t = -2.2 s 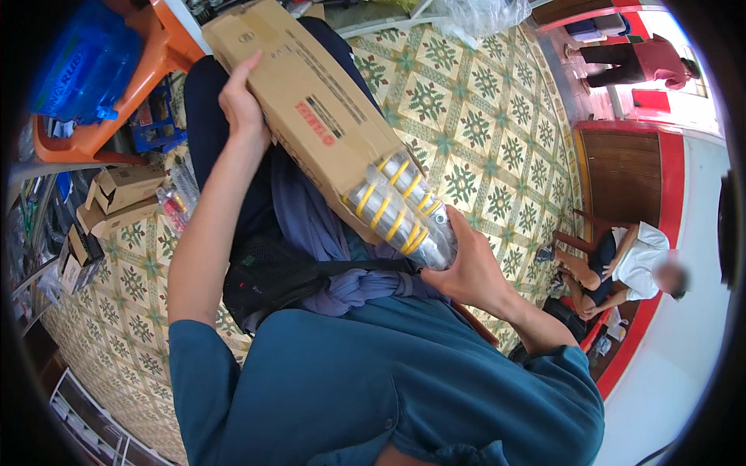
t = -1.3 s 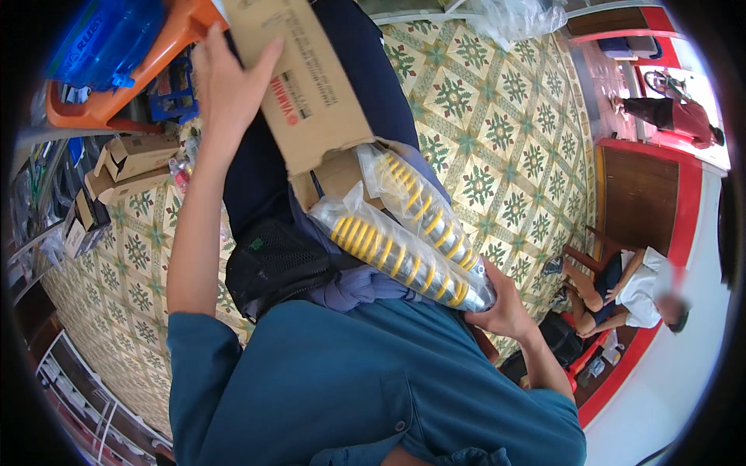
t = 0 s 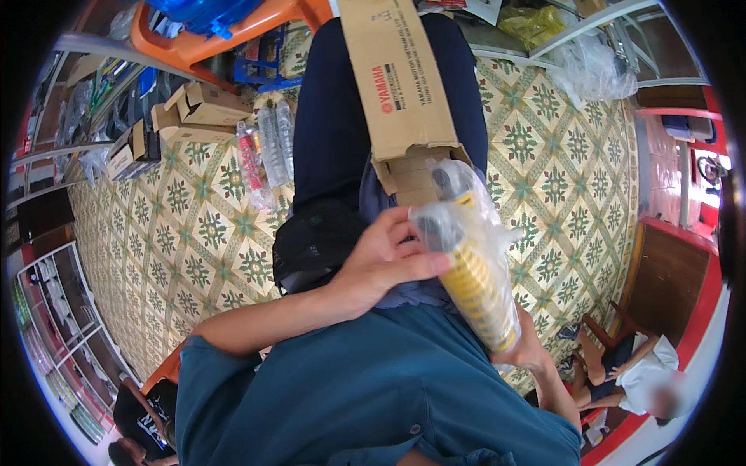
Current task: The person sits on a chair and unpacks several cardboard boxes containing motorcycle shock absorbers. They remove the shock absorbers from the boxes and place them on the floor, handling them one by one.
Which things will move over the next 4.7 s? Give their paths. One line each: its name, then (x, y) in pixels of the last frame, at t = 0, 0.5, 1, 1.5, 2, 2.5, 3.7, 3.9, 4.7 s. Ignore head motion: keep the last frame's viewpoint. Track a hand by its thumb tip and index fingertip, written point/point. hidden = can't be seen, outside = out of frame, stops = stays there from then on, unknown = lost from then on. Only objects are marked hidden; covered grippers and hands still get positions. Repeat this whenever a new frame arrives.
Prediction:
brown Yamaha cardboard box: (396, 82) (396, 82) (396, 82) (428, 70) (449, 80) (447, 72) (434, 69) (433, 70) (392, 26)
wrapped pair of yellow shock absorbers: (472, 262) (322, 200) (187, 192) (272, 131) (312, 138) (317, 139) (308, 134) stops
left hand: (442, 262)/(432, 213) (342, 290)/(381, 210) (172, 172)/(218, 132) (281, 118)/(292, 117) (325, 131)/(323, 131) (330, 135)/(324, 134) (307, 132)/(297, 134) (305, 134)/(296, 135) (292, 63)/(287, 54)
right hand: (484, 356)/(490, 299) (423, 319)/(451, 251) (275, 259)/(271, 191) (428, 89)/(453, 43) (434, 107)/(474, 60) (423, 96)/(468, 55) (418, 99)/(464, 57) (418, 99)/(463, 58) (416, 82)/(440, 30)

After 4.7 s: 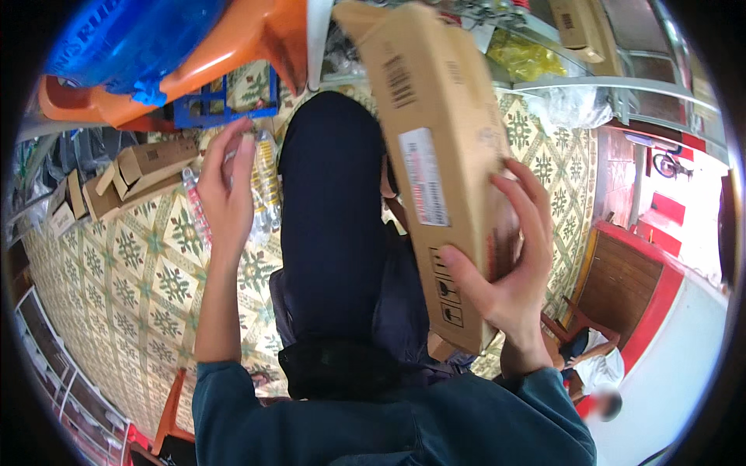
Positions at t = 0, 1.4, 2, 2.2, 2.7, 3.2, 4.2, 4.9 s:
brown Yamaha cardboard box: (443, 175) (130, 250) (146, 233) (148, 241) stops
brown Yamaha cardboard box: (577, 26) (577, 26) (577, 26) (577, 26) (577, 26) (573, 7) (560, 47) (554, 181)
left hand: (260, 150)/(250, 128) (164, 232)/(149, 247) (184, 221)/(165, 225) (183, 226)/(170, 227) (200, 252)/(184, 255) (209, 267)/(190, 257) (534, 85)/(505, 66) (573, 162)/(559, 148)
right hand: (454, 255)/(497, 182) (472, 171)/(461, 160) (474, 162)/(467, 153) (478, 163)/(469, 155) (483, 171)/(471, 160) (562, 44)/(597, 51) (561, 93)/(590, 106) (539, 283)/(617, 263)

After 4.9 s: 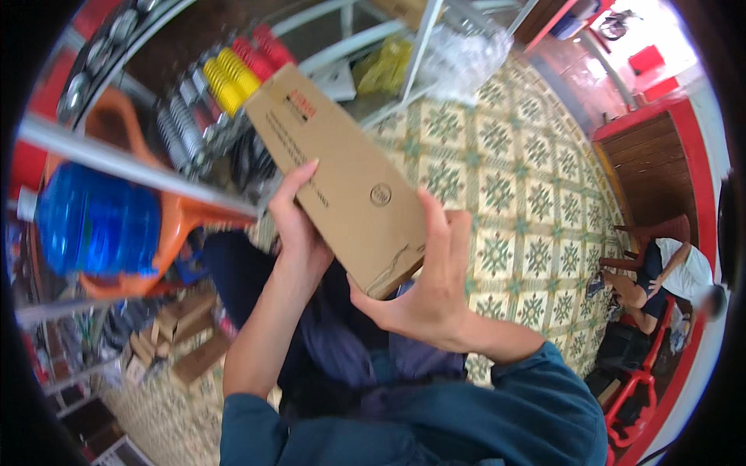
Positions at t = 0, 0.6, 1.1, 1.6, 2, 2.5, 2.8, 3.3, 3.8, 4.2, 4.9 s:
brown Yamaha cardboard box: (338, 181) (303, 298) (306, 297) (309, 295) (316, 285) (321, 284) (323, 285) stops
left hand: (310, 163)/(332, 152) (264, 288)/(282, 260) (271, 285)/(284, 258) (282, 288)/(298, 262) (299, 290)/(316, 270) (331, 308)/(327, 287) (338, 321)/(339, 305) (204, 259)/(217, 242) (212, 253)/(207, 230) (221, 257)/(233, 241) (217, 266)/(227, 247)
right hand: (369, 270)/(429, 188) (352, 375)/(379, 326) (409, 385)/(420, 375) (396, 337)/(396, 323) (406, 323)/(415, 312) (404, 365)/(402, 314) (426, 342)/(416, 310) (422, 328)/(419, 311) (423, 332)/(424, 315) stops

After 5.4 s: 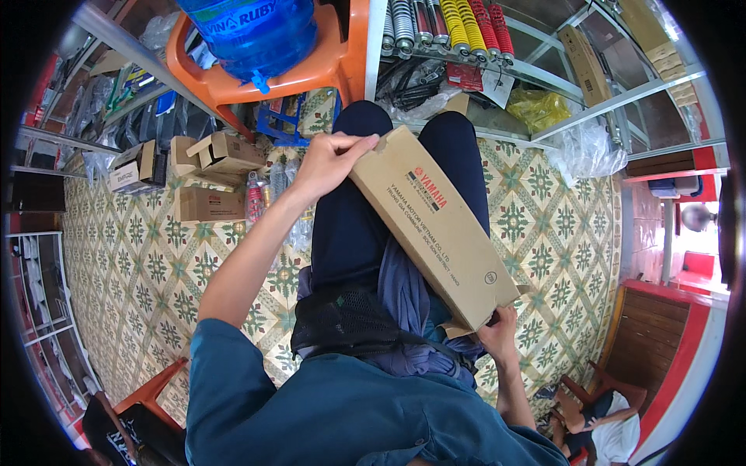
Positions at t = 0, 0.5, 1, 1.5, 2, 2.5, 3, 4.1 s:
brown Yamaha cardboard box: (435, 226) (424, 233) (420, 232) (424, 247) (420, 248) (409, 241) (407, 237) (407, 243)
left hand: (374, 142)/(373, 144) (360, 170)/(362, 159) (369, 143)/(372, 139) (393, 142)/(385, 146) (392, 139)/(378, 151) (345, 138)/(344, 145) (352, 136)/(346, 147) (347, 140)/(346, 150)
right hand: (471, 316)/(478, 302) (461, 314)/(474, 295) (461, 308)/(471, 290) (457, 322)/(470, 311) (457, 317)/(467, 302) (471, 307)/(477, 279) (471, 307)/(479, 283) (474, 319)/(496, 279)

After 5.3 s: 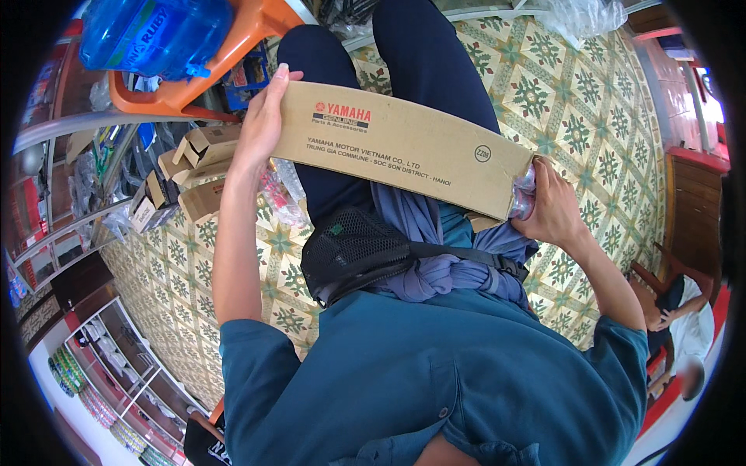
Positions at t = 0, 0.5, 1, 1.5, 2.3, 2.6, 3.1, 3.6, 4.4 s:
brown Yamaha cardboard box: (400, 146) (401, 149) (398, 127) (385, 78) (289, 104) (289, 104) (289, 104) (329, 92) (339, 99)
wrapped pair of red shock absorbers: (523, 193) (530, 194) (556, 203) (579, 177) (444, 74) (189, 196) (233, 232) (278, 235) (287, 170)
left hand: (282, 68)/(300, 79) (280, 71)/(298, 82) (275, 50)/(294, 60) (251, 50)/(283, 63) (166, 139)/(190, 97) (286, 224)/(249, 161) (216, 246)/(237, 205) (276, 233)/(278, 224) (290, 164)/(290, 159)
right hand: (523, 208)/(536, 158) (531, 212)/(542, 163) (573, 250)/(594, 204) (585, 258)/(613, 214) (521, 221)/(543, 130) (357, 229)/(333, 142) (318, 212)/(285, 147) (394, 134)/(362, 31) (400, 144)/(378, 41)

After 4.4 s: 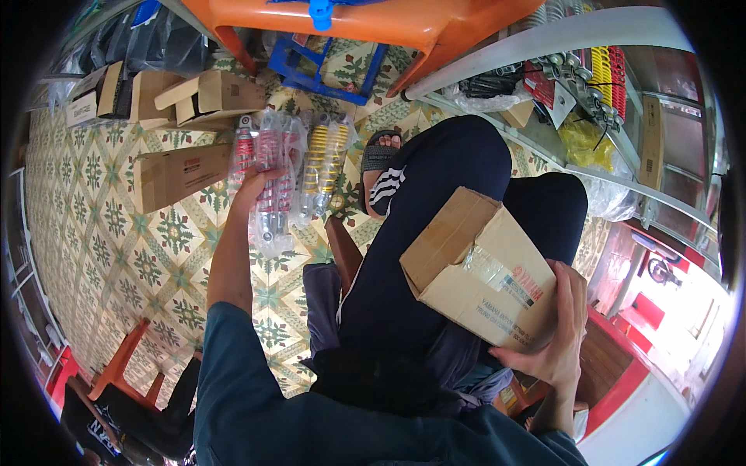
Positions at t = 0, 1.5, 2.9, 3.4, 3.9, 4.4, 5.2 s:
brown Yamaha cardboard box: (484, 274) (481, 275) (486, 283) (508, 299) (536, 419) (168, 305) (146, 145)
left hand: (283, 173)/(284, 163) (286, 170)/(285, 162) (269, 167)/(245, 155) (448, 315)/(526, 229) (479, 386)/(576, 362) (194, 312)/(158, 313) (173, 154)/(147, 160)
right hand: (496, 347)/(556, 265) (497, 351)/(558, 266) (502, 363)/(563, 283) (524, 362)/(575, 308) (554, 410)/(610, 410) (509, 343)/(540, 309) (561, 248)/(563, 239)

